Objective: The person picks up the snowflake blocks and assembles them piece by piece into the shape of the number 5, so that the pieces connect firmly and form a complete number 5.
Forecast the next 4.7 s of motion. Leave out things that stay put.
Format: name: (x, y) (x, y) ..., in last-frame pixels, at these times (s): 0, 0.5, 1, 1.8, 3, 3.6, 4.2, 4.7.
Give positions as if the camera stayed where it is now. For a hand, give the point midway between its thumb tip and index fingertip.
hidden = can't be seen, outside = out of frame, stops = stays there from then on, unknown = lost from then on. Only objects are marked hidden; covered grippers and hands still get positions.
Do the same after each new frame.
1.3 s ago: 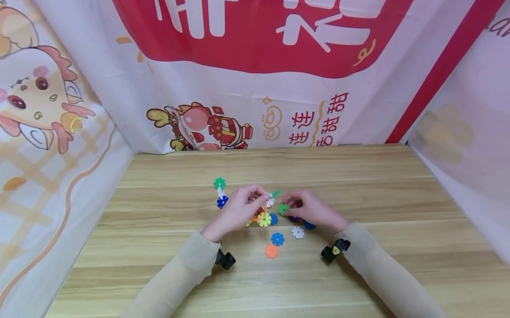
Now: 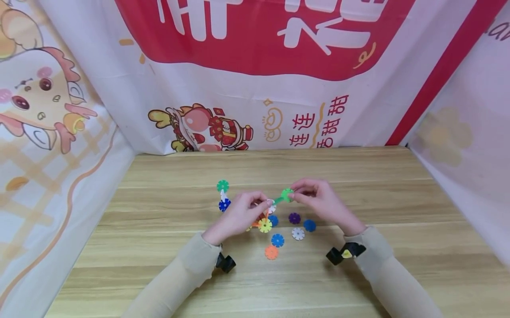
light green snowflake block: (287, 194) (286, 196) (286, 197) (285, 195) (272, 196) stops
blue snowflake block: (273, 221) (273, 221) (273, 221) (273, 221) (273, 221) (271, 219) (278, 210) (283, 197)
left hand: (268, 205) (268, 206) (268, 205) (269, 202) (267, 195) stops
right hand: (285, 193) (284, 195) (283, 196) (282, 194) (276, 193) (267, 219) (272, 209) (281, 196)

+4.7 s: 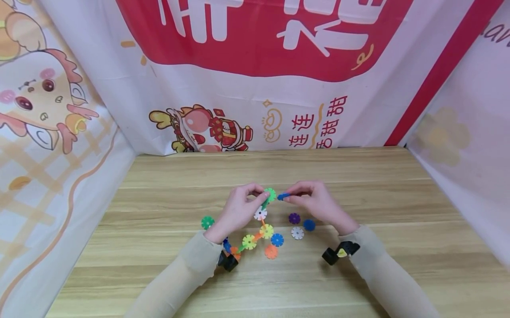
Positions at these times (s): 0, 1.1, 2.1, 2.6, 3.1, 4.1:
purple snowflake block: (294, 218) (294, 218) (294, 218) (294, 218) (294, 217) (291, 203)
right hand: (280, 196) (282, 195) (281, 193) (288, 211) (290, 217) (289, 202)

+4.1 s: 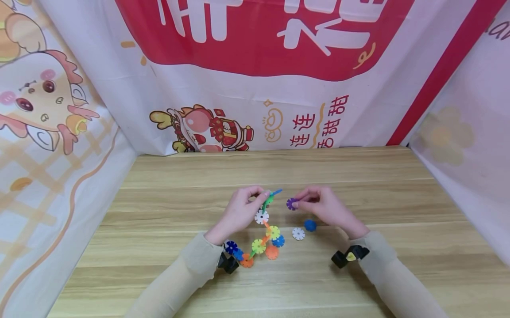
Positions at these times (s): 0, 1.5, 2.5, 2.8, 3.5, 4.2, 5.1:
multicolored chain of snowflake blocks: (273, 233) (275, 236) (276, 236) (276, 236) (277, 237) (276, 238) (290, 246)
light green snowflake block: (269, 200) (271, 202) (272, 203) (272, 203) (272, 203) (271, 205) (272, 212)
purple snowflake block: (292, 204) (288, 191) (287, 192) (288, 192) (287, 192) (286, 194) (280, 195)
right hand: (289, 202) (287, 189) (286, 190) (287, 190) (286, 190) (286, 191) (279, 188)

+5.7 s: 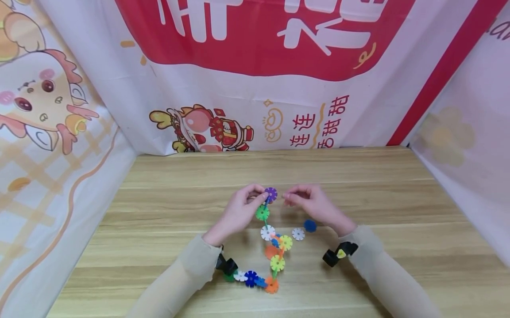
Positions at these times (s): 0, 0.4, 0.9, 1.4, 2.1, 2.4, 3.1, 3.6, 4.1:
multicolored chain of snowflake blocks: (285, 243) (281, 242) (277, 243) (277, 244) (278, 247) (277, 246) (271, 244) (258, 241) (258, 241)
light green snowflake block: (263, 213) (258, 213) (256, 213) (256, 213) (257, 215) (258, 215) (250, 213) (235, 212) (235, 211)
purple snowflake block: (270, 194) (268, 195) (266, 195) (266, 195) (268, 196) (269, 198) (261, 195) (247, 193) (247, 194)
blue snowflake block: (277, 242) (278, 238) (280, 234) (282, 195) (278, 194) (277, 194) (271, 192) (258, 191) (258, 191)
left hand: (264, 195) (263, 194) (262, 193) (263, 194) (265, 195) (266, 195) (258, 193) (244, 192) (244, 192)
right hand: (279, 197) (274, 234) (274, 235) (281, 195) (278, 195) (277, 194) (275, 220) (268, 242) (267, 250)

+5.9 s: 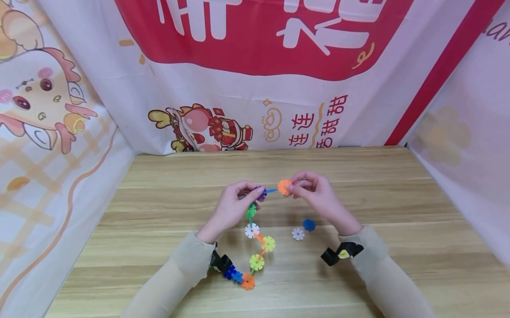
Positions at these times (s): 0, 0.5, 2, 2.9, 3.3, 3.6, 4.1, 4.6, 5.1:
multicolored chain of snowflake blocks: (269, 244) (269, 244) (282, 246) stops
light green snowflake block: (251, 211) (251, 212) (255, 220) (247, 224) stops
blue snowflake block: hidden hidden (257, 211) (248, 215) stops
purple snowflake block: (261, 193) (262, 195) (261, 201) (252, 203) stops
blue snowflake block: (272, 191) (271, 191) (268, 194) (257, 196) stops
orange snowflake block: (285, 187) (283, 189) (276, 189) (262, 188) stops
white snowflake block: (298, 233) (298, 233) (298, 233) (298, 233) (298, 233) (297, 233) (297, 233) (293, 216) (285, 200)
right hand: (284, 185) (283, 187) (275, 187) (288, 198) (290, 224) (290, 229) (292, 232) (289, 216) (282, 199)

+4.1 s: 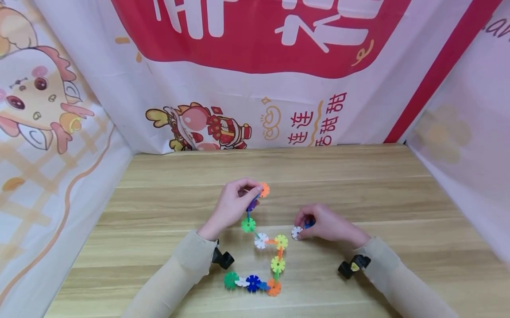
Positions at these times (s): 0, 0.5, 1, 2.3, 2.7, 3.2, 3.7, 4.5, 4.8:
white snowflake block: (296, 232) (292, 215) (284, 199) (276, 192) (277, 190) (273, 190) stops
right hand: (292, 231) (288, 215) (281, 198) (272, 192) (272, 190) (287, 192) (298, 207) (303, 223) (304, 223)

